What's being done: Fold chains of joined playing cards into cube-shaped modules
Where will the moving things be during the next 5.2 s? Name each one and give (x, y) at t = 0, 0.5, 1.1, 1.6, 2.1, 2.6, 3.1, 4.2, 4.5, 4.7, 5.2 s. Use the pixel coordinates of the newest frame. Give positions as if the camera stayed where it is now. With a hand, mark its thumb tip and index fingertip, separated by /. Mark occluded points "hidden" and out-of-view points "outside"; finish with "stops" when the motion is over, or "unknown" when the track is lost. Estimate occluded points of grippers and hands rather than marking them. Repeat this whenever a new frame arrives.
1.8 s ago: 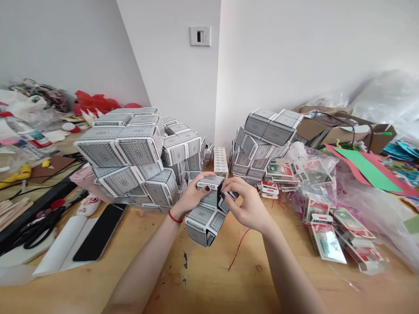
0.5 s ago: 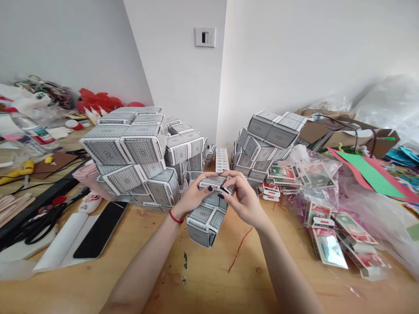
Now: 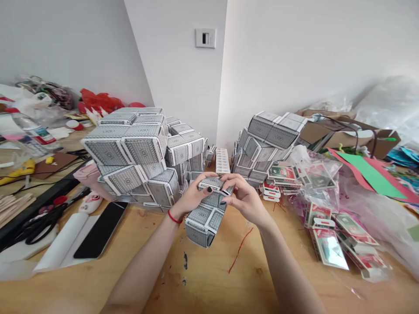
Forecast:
chain of grey-backed playing cards folded into cubes: (207, 211) (205, 211) (204, 213) (204, 208) (206, 200) (208, 201) (214, 203) (213, 199) (211, 199) (214, 207) (210, 215)
left hand: (214, 188)/(217, 177) (211, 187)/(217, 178) (209, 184)/(217, 179) (203, 180)/(210, 175) (204, 183)/(206, 174) (208, 188)/(209, 178) (219, 202)/(218, 185) (216, 187)/(209, 176) (216, 191)/(212, 176) (214, 200)/(219, 178) (211, 199)/(217, 182)
right hand: (222, 198)/(224, 193) (221, 203)/(224, 194) (217, 204)/(221, 196) (222, 191)/(224, 175) (220, 190)/(225, 167) (221, 191)/(222, 171) (231, 187)/(226, 175) (227, 183)/(225, 170) (226, 183)/(221, 170) (225, 184)/(217, 175) (223, 185)/(215, 180)

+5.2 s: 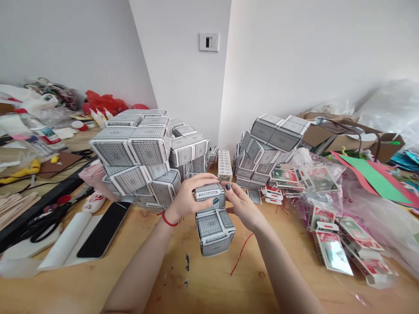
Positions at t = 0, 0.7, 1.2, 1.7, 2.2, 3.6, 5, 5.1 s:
chain of grey-backed playing cards folded into cubes: (213, 216) (211, 204) (210, 200) (210, 199) (210, 199) (209, 198) (196, 183) (197, 183)
left hand: (215, 200)/(220, 183) (210, 198)/(215, 180) (209, 196)/(215, 180) (211, 196)/(215, 180) (211, 196)/(216, 180) (214, 209)/(205, 197) (193, 188)/(185, 181) (194, 188)/(187, 182)
right hand: (226, 187)/(218, 181) (224, 200)/(213, 202) (222, 197)/(211, 191) (223, 193)/(213, 189) (225, 193)/(214, 185) (231, 197)/(221, 182) (236, 188)/(231, 184) (236, 189)/(231, 186)

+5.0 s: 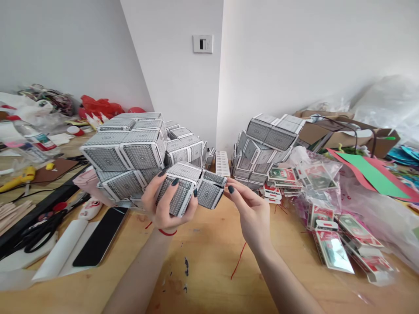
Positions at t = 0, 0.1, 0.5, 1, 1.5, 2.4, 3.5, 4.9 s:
chain of grey-backed playing cards folded into cubes: (192, 187) (192, 187) (198, 189) (201, 193) (191, 192) (194, 195) (198, 204) (212, 212)
left hand: (189, 192)/(179, 185) (190, 192)/(181, 186) (198, 196)/(193, 192) (201, 198)/(197, 192) (188, 196)/(179, 186) (187, 188)/(179, 170) (186, 189)/(185, 172) (200, 188)/(204, 176)
right hand: (233, 190)/(227, 186) (233, 191)/(228, 187) (232, 191)/(234, 190) (237, 193)/(226, 182) (231, 200)/(222, 193) (234, 209)/(215, 204) (224, 220)/(217, 210) (237, 215)/(225, 217)

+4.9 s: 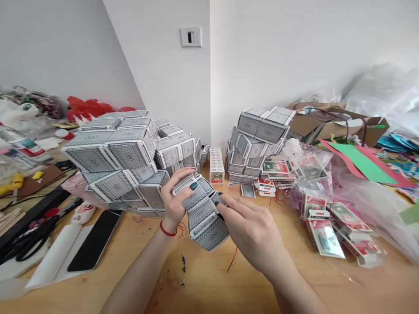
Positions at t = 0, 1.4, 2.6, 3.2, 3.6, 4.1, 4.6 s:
chain of grey-backed playing cards folded into cubes: (203, 209) (201, 212) (195, 201) (194, 199) (195, 199) (195, 203) (196, 210)
left hand: (191, 186)/(195, 173) (194, 183)/(200, 174) (174, 186)/(175, 172) (176, 182)/(176, 170) (178, 180)/(179, 169) (179, 177)/(180, 169) (182, 179)/(185, 172)
right hand: (227, 211)/(216, 213) (224, 208)/(217, 222) (206, 228)/(218, 179) (229, 201)/(225, 199) (230, 202)/(220, 203) (232, 208)/(219, 199) (230, 211)/(220, 205)

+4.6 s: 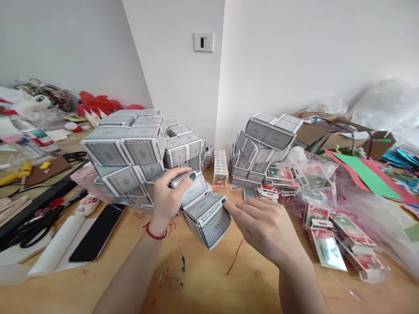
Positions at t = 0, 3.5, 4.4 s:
chain of grey-backed playing cards folded into cubes: (202, 209) (205, 207) (211, 204)
left hand: (190, 178)/(193, 172) (203, 181)/(207, 180) (202, 180)/(203, 177)
right hand: (236, 212)/(226, 206) (227, 222)/(214, 206) (236, 215)/(227, 199)

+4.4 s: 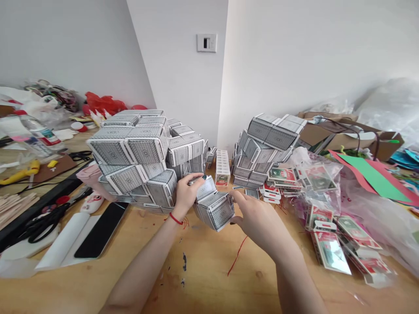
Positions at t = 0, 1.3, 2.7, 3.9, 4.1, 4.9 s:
chain of grey-backed playing cards folded into cubes: (212, 204) (211, 210) (215, 208) (217, 211) (216, 212) (213, 200)
left hand: (204, 180)/(205, 177) (213, 182)/(218, 182) (206, 193)/(212, 193) (208, 196)/(214, 197) stops
right hand: (238, 215)/(228, 199) (221, 228)/(220, 210) (220, 197)/(218, 191) (219, 204)/(226, 203) (217, 205)/(223, 203) (226, 201)/(221, 202)

